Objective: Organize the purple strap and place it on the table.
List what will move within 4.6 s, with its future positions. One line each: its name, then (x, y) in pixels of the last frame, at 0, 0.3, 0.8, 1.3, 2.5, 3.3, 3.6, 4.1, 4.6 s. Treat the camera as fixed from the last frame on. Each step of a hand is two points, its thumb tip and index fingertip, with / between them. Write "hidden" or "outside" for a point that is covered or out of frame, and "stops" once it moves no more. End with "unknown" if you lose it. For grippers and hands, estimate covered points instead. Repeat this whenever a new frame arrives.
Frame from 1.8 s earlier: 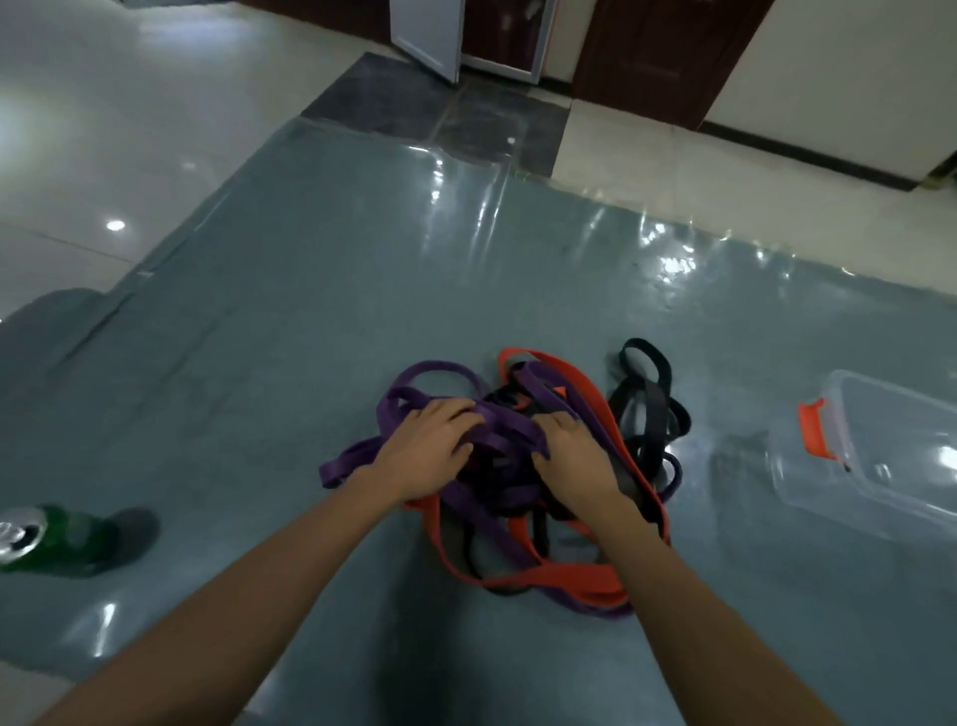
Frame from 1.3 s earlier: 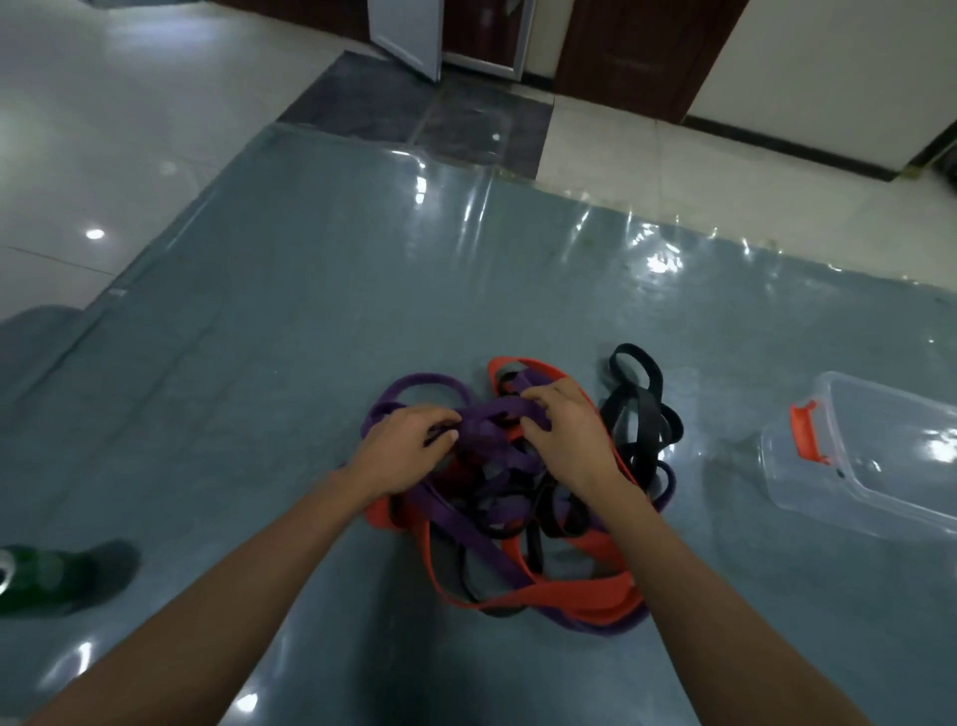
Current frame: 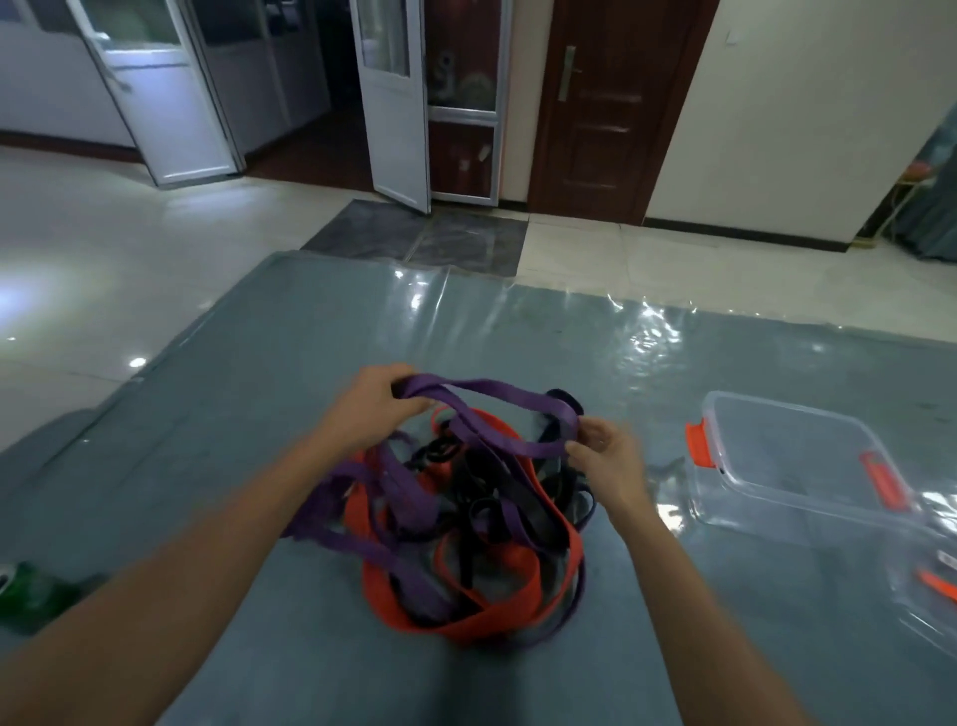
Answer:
purple strap: (471, 412) (446, 423) (467, 424) (468, 420) (455, 461) (505, 430) (486, 382) (503, 357) (472, 446)
left hand: (432, 402)/(422, 401) (458, 406)/(455, 396) (469, 444)/(466, 433) (413, 448)/(405, 458) (427, 414)/(435, 413) (455, 494)/(455, 482) (416, 394)/(411, 397) (460, 337)/(451, 331) (458, 430)/(455, 413)
right hand: (568, 451)/(575, 428) (486, 433)/(506, 377) (497, 414)/(484, 395) (552, 430)/(548, 412) (453, 517)/(472, 422) (546, 411)/(536, 380) (560, 434)/(563, 405) (513, 446)/(527, 409) (468, 471)/(474, 453)

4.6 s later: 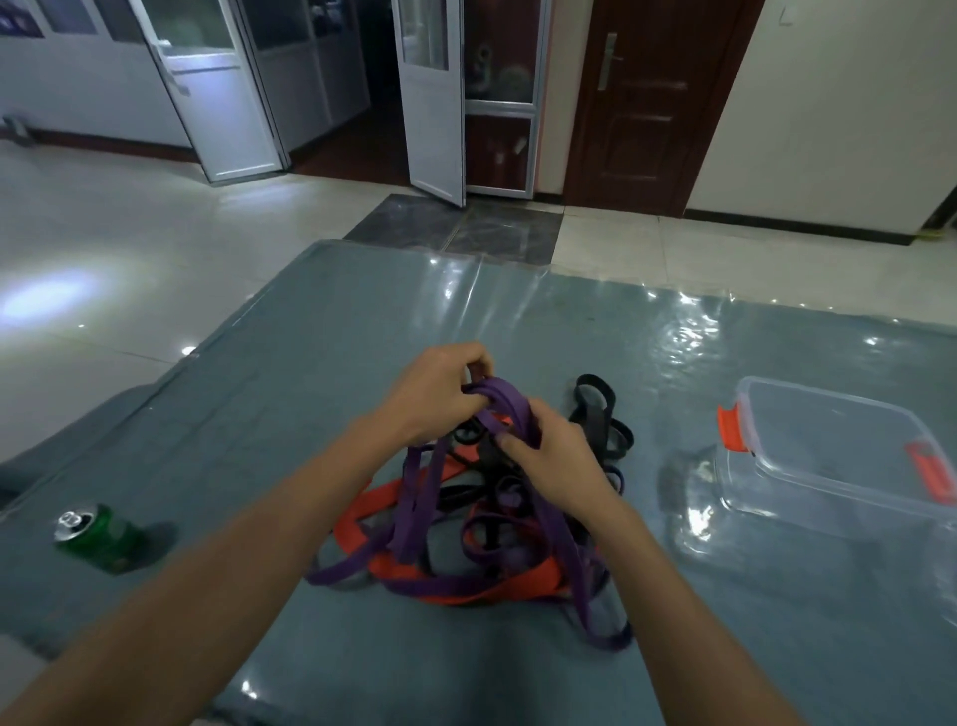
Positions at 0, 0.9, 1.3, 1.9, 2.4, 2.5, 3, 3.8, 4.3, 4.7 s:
purple strap: (501, 412) (610, 405) (582, 439) (528, 444) (589, 498) (621, 522) (850, 612) (784, 585) (795, 578) (795, 578)
left hand: (488, 397)/(486, 380) (556, 500)/(562, 485) (515, 428)/(534, 408) (502, 451)/(528, 437) (519, 559)/(528, 525) (551, 577)/(554, 548) (811, 606)/(844, 588) (808, 617)/(799, 555) (693, 613)/(686, 567) (431, 646)/(430, 601)
right hand: (496, 435)/(503, 419) (698, 339)/(708, 297) (691, 496)/(705, 470) (517, 484)/(536, 432) (630, 550)/(622, 498) (679, 582)/(672, 532) outside (886, 642)/(875, 588) (765, 605)/(741, 558) (511, 625)/(496, 576)

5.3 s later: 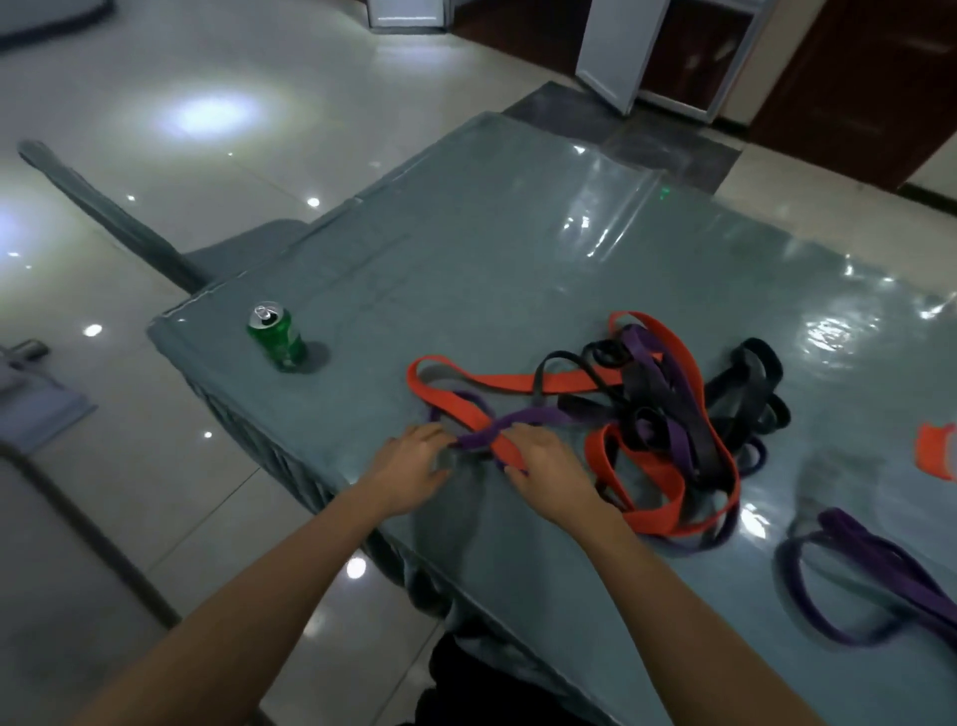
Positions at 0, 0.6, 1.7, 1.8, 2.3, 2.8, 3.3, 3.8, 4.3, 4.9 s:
purple strap: (501, 427) (474, 390) (575, 325) (577, 313) (636, 268) (677, 326) (755, 459) (724, 424) (704, 409) (759, 374)
left hand: (445, 470)/(454, 436) (447, 377)/(453, 367) (541, 211)/(536, 217) (529, 205)/(524, 213) (539, 267)/(548, 264) (649, 365)/(672, 329) (677, 453)/(678, 437) (702, 417)/(698, 404) (729, 414)/(726, 405) (738, 409)/(729, 400)
right hand: (511, 468)/(504, 429) (489, 381)/(494, 368) (556, 353)/(575, 336) (577, 336)/(581, 333) (660, 171)/(649, 145) (709, 251)/(716, 235) (818, 444)/(821, 460) (792, 463)/(790, 468) (744, 429)/(749, 411) (890, 376)/(889, 361)

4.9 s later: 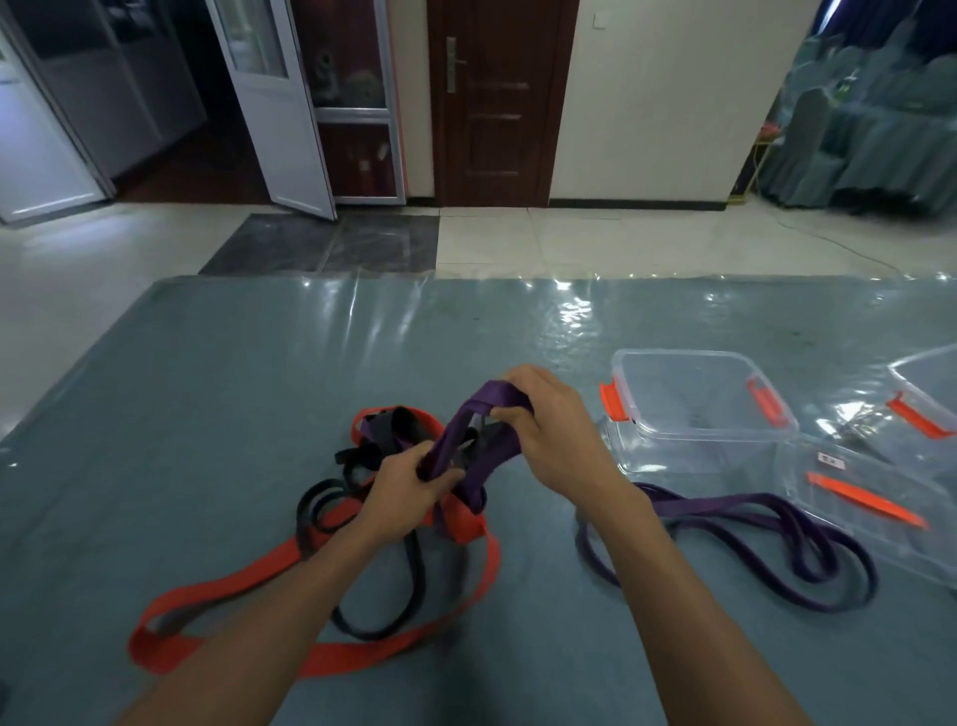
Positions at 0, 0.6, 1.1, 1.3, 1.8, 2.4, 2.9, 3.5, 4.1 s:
purple strap: (478, 419) (454, 367) (438, 416) (451, 437) (447, 424) (399, 443) (326, 580) (273, 601) (259, 517)
orange-red strap: (374, 561) (374, 561) (374, 561) (374, 561) (374, 561) (374, 561) (311, 576) (298, 550) (320, 472)
left hand: (459, 473)/(448, 470) (371, 342)/(390, 324) (394, 371)/(418, 361) (413, 405)/(433, 395) (441, 459)/(428, 448) (347, 425)/(371, 407) (262, 528)/(287, 511) (197, 587)/(223, 552) (167, 510)/(189, 497)
right hand: (506, 409)/(498, 400) (519, 407)/(523, 409) (458, 441)/(474, 392) (415, 452)/(436, 397) (465, 411)/(452, 388) (417, 480)/(410, 453) (327, 510)/(310, 500) (300, 513)/(301, 506) (370, 377)/(369, 369)

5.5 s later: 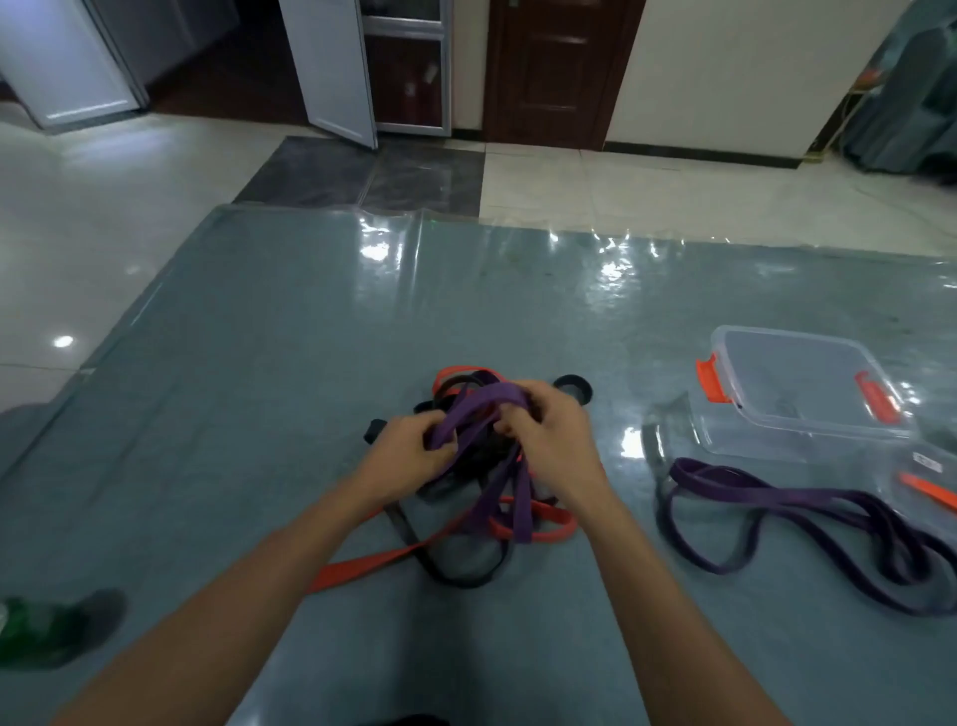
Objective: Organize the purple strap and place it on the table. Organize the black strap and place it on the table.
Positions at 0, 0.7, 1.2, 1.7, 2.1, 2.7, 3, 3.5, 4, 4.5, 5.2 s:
purple strap: (486, 419) (536, 284) (520, 471) (681, 596) (675, 672) outside (764, 717) outside outside outside (930, 639)
left hand: (449, 451)/(447, 446) (426, 320)/(417, 329) (535, 441)/(537, 449) (524, 540)/(540, 530) (541, 481)/(563, 487) (601, 501)/(613, 499) (628, 509)/(638, 499) (762, 583)/(761, 564) (790, 639)/(784, 580) (765, 602)/(751, 563) (457, 522)/(451, 485)
right hand: (509, 406)/(496, 396) (560, 338)/(556, 325) (537, 337)/(532, 313) (762, 452)/(767, 423) (746, 585)/(747, 551) (579, 576)/(637, 499) (664, 563)/(682, 558) (925, 629)/(918, 590) (905, 642)/(883, 607) (842, 617)/(812, 564) (550, 502)/(533, 470)

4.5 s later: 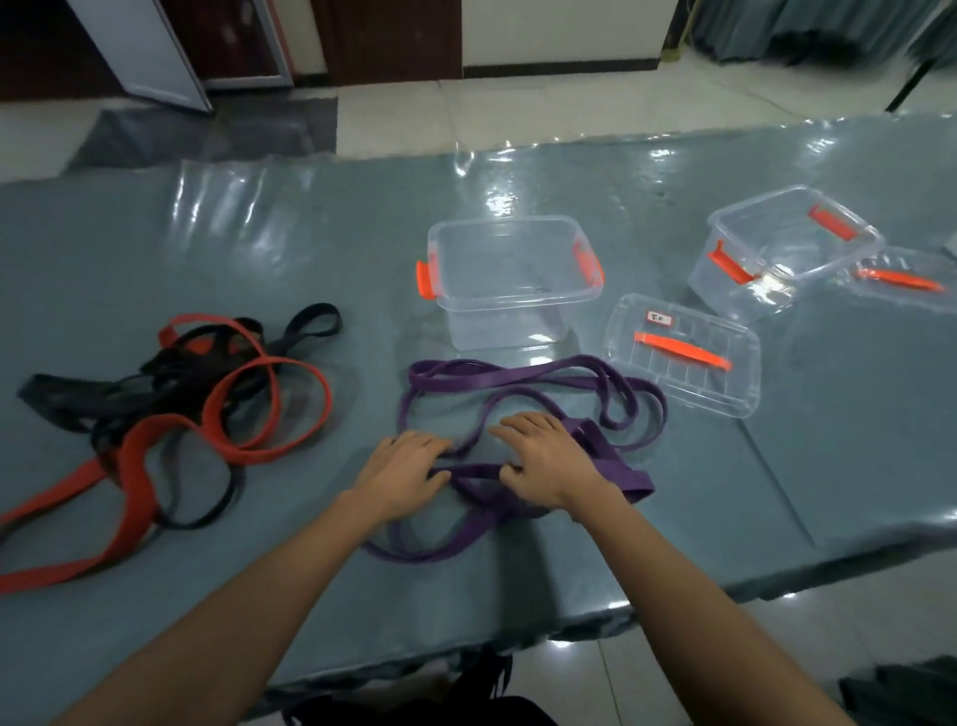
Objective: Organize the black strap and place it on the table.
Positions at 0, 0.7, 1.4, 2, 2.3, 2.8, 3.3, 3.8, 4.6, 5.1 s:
purple strap: (493, 491) (411, 455) (411, 455) (411, 455) (411, 455) (411, 455) (411, 455) (411, 455) (411, 455) hidden
black strap: (142, 392) (142, 392) (163, 396) (126, 236) (170, 178) (250, 250) (186, 304) (201, 268) (109, 192) outside
left hand: (450, 469)/(451, 439) (138, 468)/(136, 434) (43, 445)/(43, 406) (68, 286)/outside (126, 258)/(122, 250) (79, 268)/(86, 251) (56, 279)/(90, 262) (109, 316)/(96, 302) outside outside
right hand: (505, 464)/(492, 426) (223, 427)/(212, 400) (135, 385)/(139, 378) outside outside (212, 179)/(194, 157) (78, 319)/(105, 240) (82, 277)/(51, 248) (132, 275)/(101, 243) (58, 319)/(30, 275)

